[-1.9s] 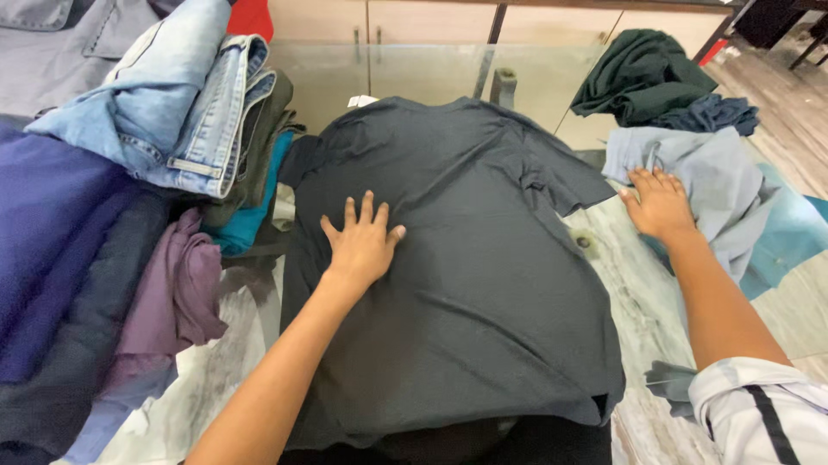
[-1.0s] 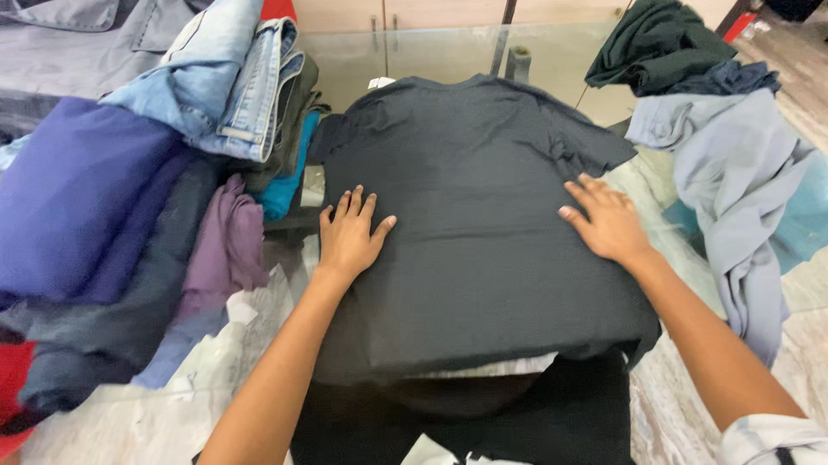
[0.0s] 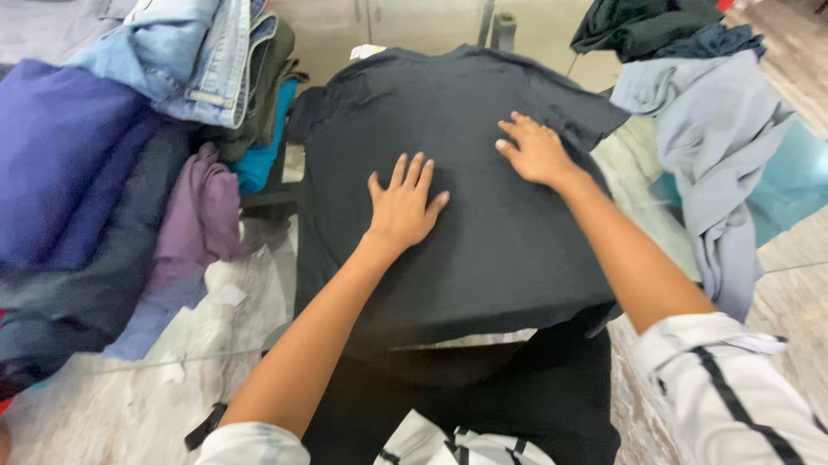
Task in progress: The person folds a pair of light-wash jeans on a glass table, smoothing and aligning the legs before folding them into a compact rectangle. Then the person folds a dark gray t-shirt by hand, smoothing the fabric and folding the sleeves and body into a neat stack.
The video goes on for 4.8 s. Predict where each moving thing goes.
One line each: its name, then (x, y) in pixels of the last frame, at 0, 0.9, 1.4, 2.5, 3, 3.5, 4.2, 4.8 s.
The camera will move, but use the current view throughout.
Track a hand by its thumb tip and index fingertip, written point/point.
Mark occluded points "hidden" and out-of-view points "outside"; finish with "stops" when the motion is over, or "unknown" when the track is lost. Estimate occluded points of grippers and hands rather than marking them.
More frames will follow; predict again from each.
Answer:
dark gray t-shirt: (455, 200) (462, 202) (444, 187) (430, 168) (450, 186) (460, 184) stops
left hand: (442, 197)/(425, 162) (376, 133)/(368, 112) (361, 128)/(361, 126) (337, 122)/(309, 99) (352, 142)/(331, 122) (387, 154)/(368, 130) (353, 168)/(340, 149) (321, 219)/(309, 222)
right hand: (504, 145)/(506, 124) (530, 105)/(541, 101) (441, 69)/(448, 72) (336, 96)/(343, 93) (447, 112)/(460, 92) (471, 122)/(484, 102) (481, 109)/(491, 89) (387, 186)/(394, 164)

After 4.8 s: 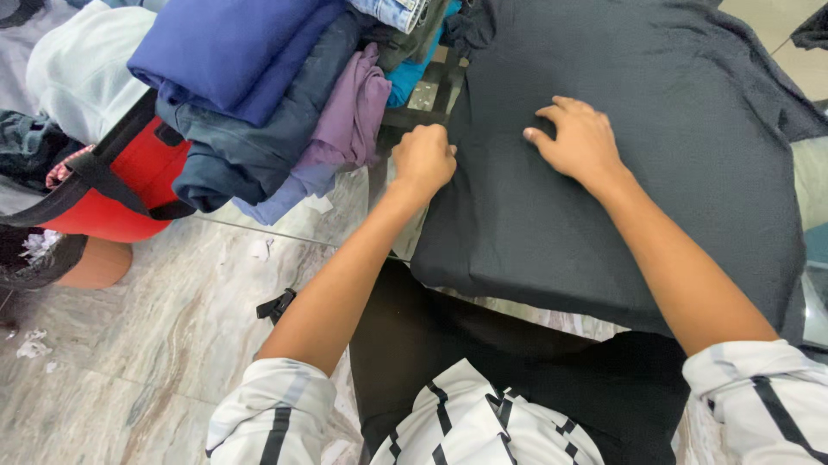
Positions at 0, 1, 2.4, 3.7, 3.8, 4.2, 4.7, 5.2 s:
dark gray t-shirt: (615, 149) (609, 160) (626, 157) (613, 168) (615, 163) (603, 155) (587, 152) (587, 150)
left hand: (453, 149)/(439, 149) (508, 171)/(488, 133) (556, 150)/(551, 131) outside outside (792, 202)/(793, 200) (664, 156)/(667, 150) (659, 96)/(644, 59)
right hand: (530, 134)/(543, 113) (695, 197)/(716, 168) (767, 189)/(794, 188) outside outside outside (682, 18)/(679, 18) (685, 135)/(691, 125)

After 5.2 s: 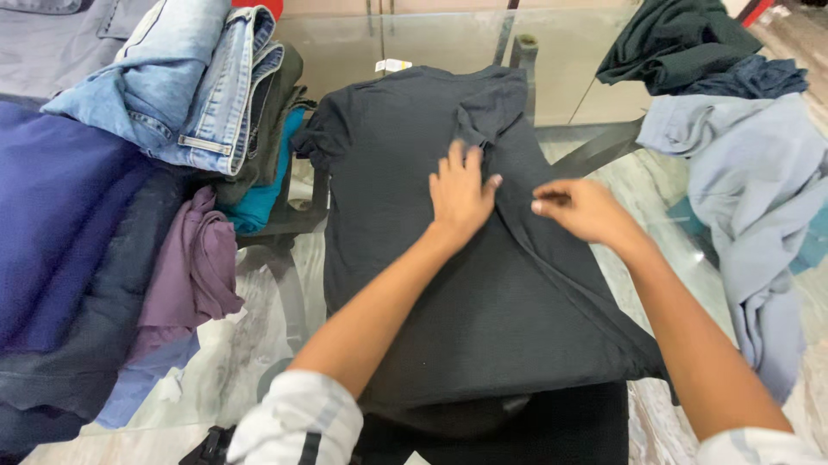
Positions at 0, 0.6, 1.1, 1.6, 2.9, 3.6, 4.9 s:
left hand: (500, 179)/(476, 148) (495, 148)/(469, 124) (512, 210)/(497, 181) (535, 223)/(502, 185) (453, 82)/(445, 81) (428, 117)/(398, 96) (512, 221)/(465, 185)
right hand: (533, 210)/(537, 196) (586, 286)/(596, 276) (618, 346)/(612, 310) (573, 386)/(554, 340) (519, 205)/(521, 179) (517, 225)/(519, 190) (538, 345)/(538, 324)

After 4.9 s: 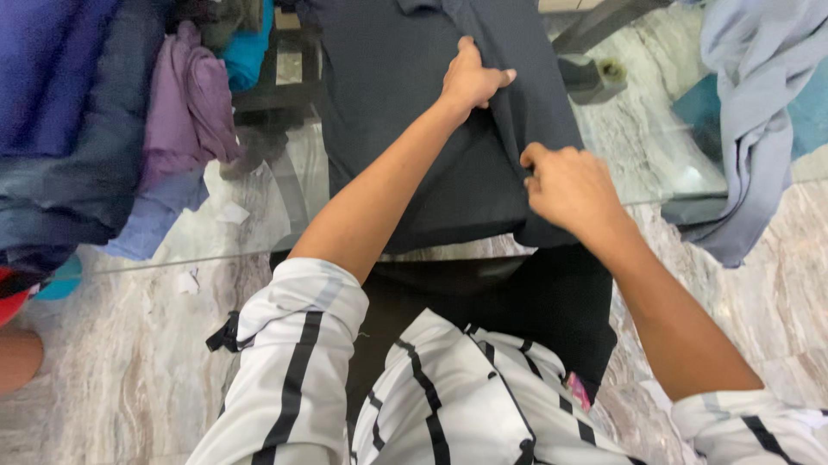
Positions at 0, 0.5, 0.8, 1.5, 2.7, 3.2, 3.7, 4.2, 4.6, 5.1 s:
dark gray t-shirt: (446, 90) (446, 100) (444, 114) (437, 116) (442, 114) (419, 122) (419, 106) (423, 113) (435, 106) (441, 104)
left hand: (510, 75)/(464, 39) (522, 132)/(480, 86) (522, 188)/(481, 150) (523, 210)/(497, 143) (420, 41)/(403, 17) (407, 12)/outside outside outside outside outside
right hand: (526, 182)/(528, 164) (538, 156)/(537, 155) (497, 110)/(491, 94) (479, 112)/(478, 82) (480, 96)/(485, 75) (412, 23)/(409, 7) (415, 7)/(412, 2) outside outside (474, 11)/outside

